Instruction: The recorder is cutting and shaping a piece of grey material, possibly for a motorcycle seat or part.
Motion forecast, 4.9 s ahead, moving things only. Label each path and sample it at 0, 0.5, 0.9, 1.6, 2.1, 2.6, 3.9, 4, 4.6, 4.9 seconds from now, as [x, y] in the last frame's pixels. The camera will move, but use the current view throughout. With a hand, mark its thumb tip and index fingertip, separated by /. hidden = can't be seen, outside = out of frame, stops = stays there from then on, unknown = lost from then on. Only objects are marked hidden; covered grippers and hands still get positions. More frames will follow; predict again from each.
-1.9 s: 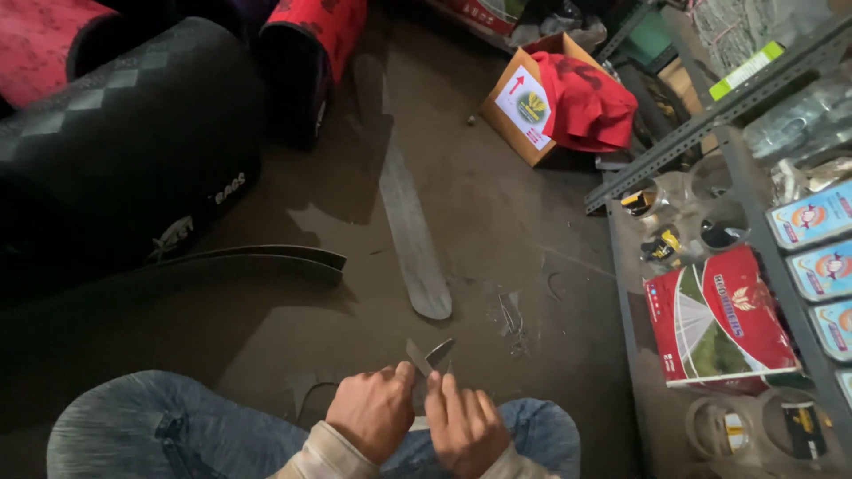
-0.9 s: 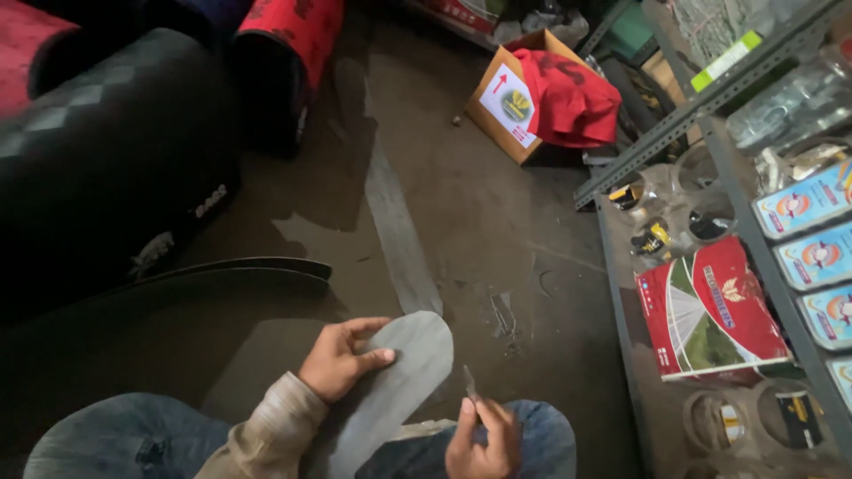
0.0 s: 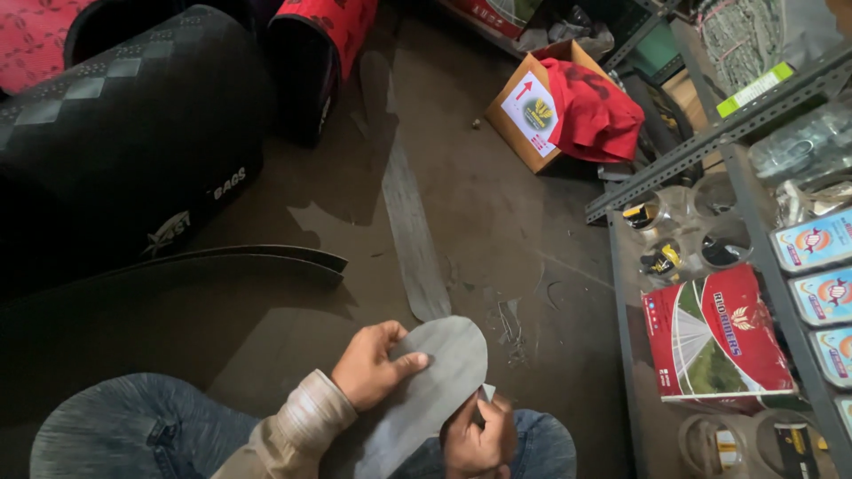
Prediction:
grey wood-grain strip: [417, 395] [426, 415] [428, 422] outside outside [340, 298] [275, 394] [273, 392] [265, 397] [265, 400]
cutter blade with yellow grip: [486, 395] [521, 335] [497, 420] [506, 377] [512, 352] [479, 361] [411, 339] [410, 337] stops
left hand: [426, 360]/[415, 355] [426, 402]/[415, 378] [423, 404]/[416, 377] outside outside [313, 309]/[283, 261] [372, 406]/[379, 354] [376, 406]/[383, 350] [393, 403]/[385, 350] [395, 404]/[384, 350]
right hand: [477, 386]/[478, 399] [517, 345]/[523, 348] [506, 397]/[496, 388] unknown

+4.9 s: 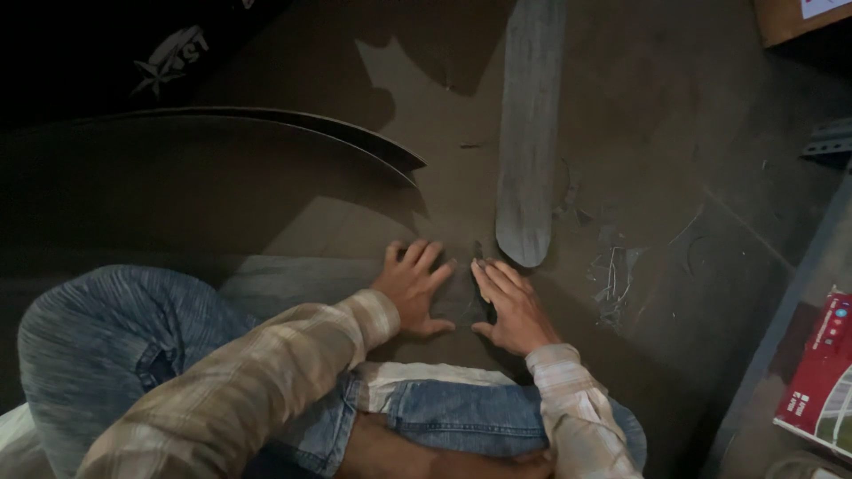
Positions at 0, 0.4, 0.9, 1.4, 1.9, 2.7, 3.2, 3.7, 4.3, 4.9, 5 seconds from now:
cutter blade with yellow grip: [477, 257] [483, 259] [478, 270] [473, 267] [472, 267] [468, 268] [461, 261] [469, 267] [478, 273] stops
right hand: [475, 329]/[475, 262] [476, 325]/[483, 264] [493, 290]/[486, 270] [493, 287]/[483, 268] [495, 285]/[481, 265] [494, 286]/[475, 264] [482, 284]/[467, 260] [492, 292]/[478, 268] [491, 302]/[484, 275] stops

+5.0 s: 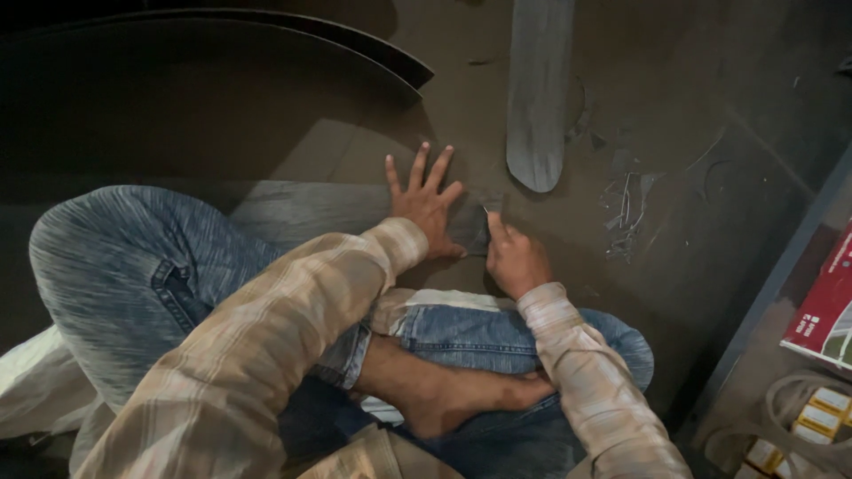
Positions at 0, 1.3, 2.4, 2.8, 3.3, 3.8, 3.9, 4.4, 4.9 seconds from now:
cutter blade with yellow grip: [487, 210] [491, 223] [497, 218] [493, 224] [496, 222] [494, 223] [496, 223] [498, 225] [493, 231]

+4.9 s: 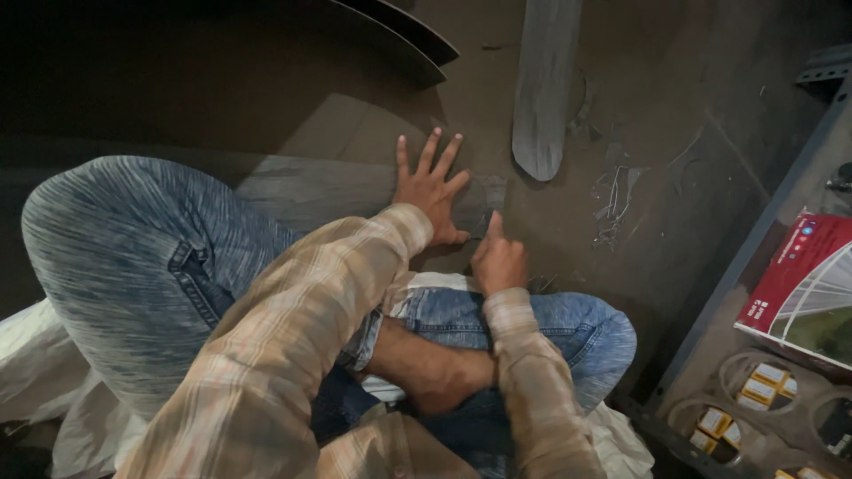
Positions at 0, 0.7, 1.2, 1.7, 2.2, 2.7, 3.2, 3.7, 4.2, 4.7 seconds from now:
grey wood-grain strip: [324, 189] [324, 190] [327, 188] [328, 185] [321, 190] [335, 193] [326, 214] [321, 214] [323, 207] [328, 209]
cutter blade with yellow grip: [491, 220] [481, 233] [470, 241] [464, 243] [503, 235] [550, 223] [523, 261] [515, 245] [505, 223] [505, 223]
left hand: [462, 241]/[464, 176] [462, 239]/[462, 177] [462, 235]/[463, 177] [462, 235]/[464, 176] [454, 251]/[463, 164] [462, 258]/[470, 178] [465, 292]/[488, 199] [467, 312]/[488, 206] [453, 323]/[503, 215] [482, 299]/[481, 226]
right hand: [487, 238]/[494, 214] [477, 243]/[484, 227] [467, 248]/[469, 244] [457, 255]/[461, 251] [505, 232]/[504, 220] [549, 224]/[544, 217] [531, 255]/[522, 247] [512, 299]/[493, 285] [497, 285]/[483, 252] [516, 291]/[504, 289]

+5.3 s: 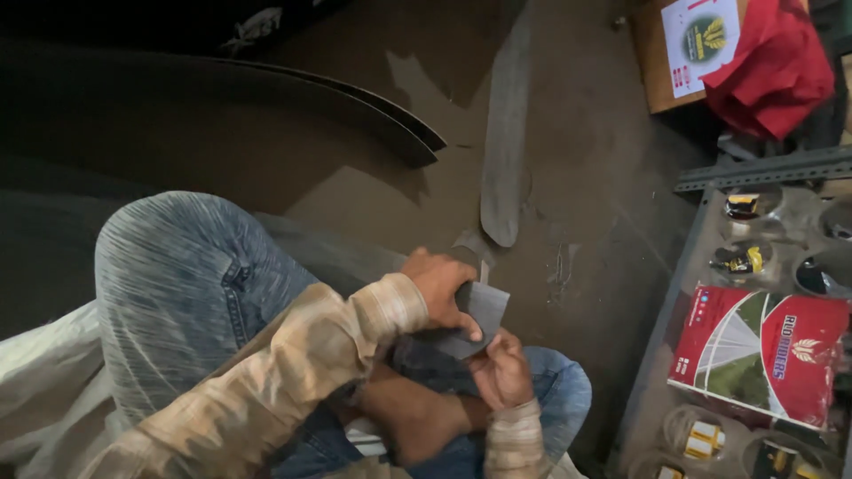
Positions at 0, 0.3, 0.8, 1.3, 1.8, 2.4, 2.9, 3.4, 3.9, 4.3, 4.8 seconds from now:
left hand: [476, 341]/[470, 285] [473, 342]/[469, 290] [478, 330]/[469, 280] [475, 331]/[462, 285] [467, 313]/[468, 302] [459, 321]/[458, 313] [456, 329]/[457, 319] [473, 325]/[470, 310] [476, 332]/[478, 317] [487, 310]/[478, 298] [489, 314]/[487, 304]
right hand: [498, 334]/[478, 326] [484, 340]/[475, 324] [558, 393]/[544, 368] [533, 407]/[532, 400] [477, 324]/[499, 302] [465, 325]/[478, 304] [463, 334]/[475, 326] [507, 347]/[503, 332] [544, 313]/[541, 304] [511, 343]/[526, 335] [496, 323]/[514, 310]

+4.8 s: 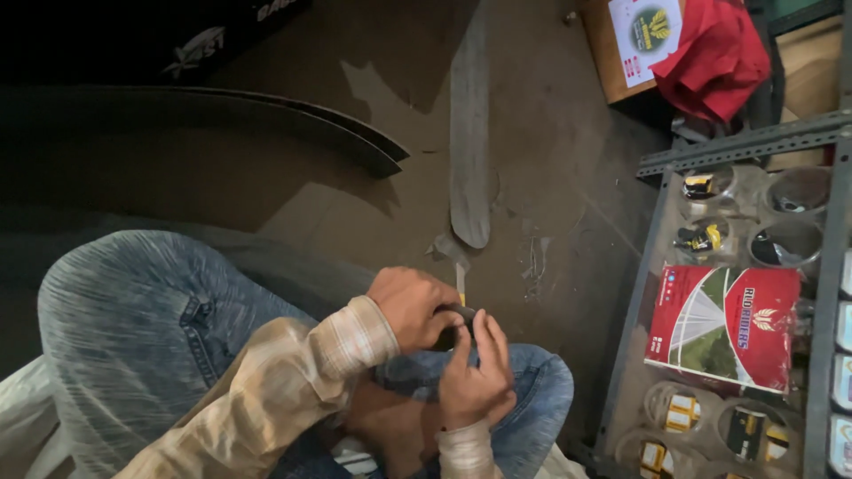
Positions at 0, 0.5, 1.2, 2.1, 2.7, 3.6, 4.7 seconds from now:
grey wood-grain strip: [309, 273] [309, 270] [304, 272] [308, 277] [309, 272] [293, 270] [282, 285]
left hand: [458, 320]/[455, 310] [459, 316]/[456, 307] [461, 316]/[450, 301] [471, 268]/[445, 296] [456, 247]/[428, 274] [439, 241]/[415, 266] [419, 299]/[414, 272]
right hand: [466, 327]/[483, 312] [469, 322]/[478, 308] [495, 339]/[497, 321] [432, 355]/[447, 350] [435, 339]/[435, 347] [426, 322]/[427, 337] [434, 311]/[431, 331]

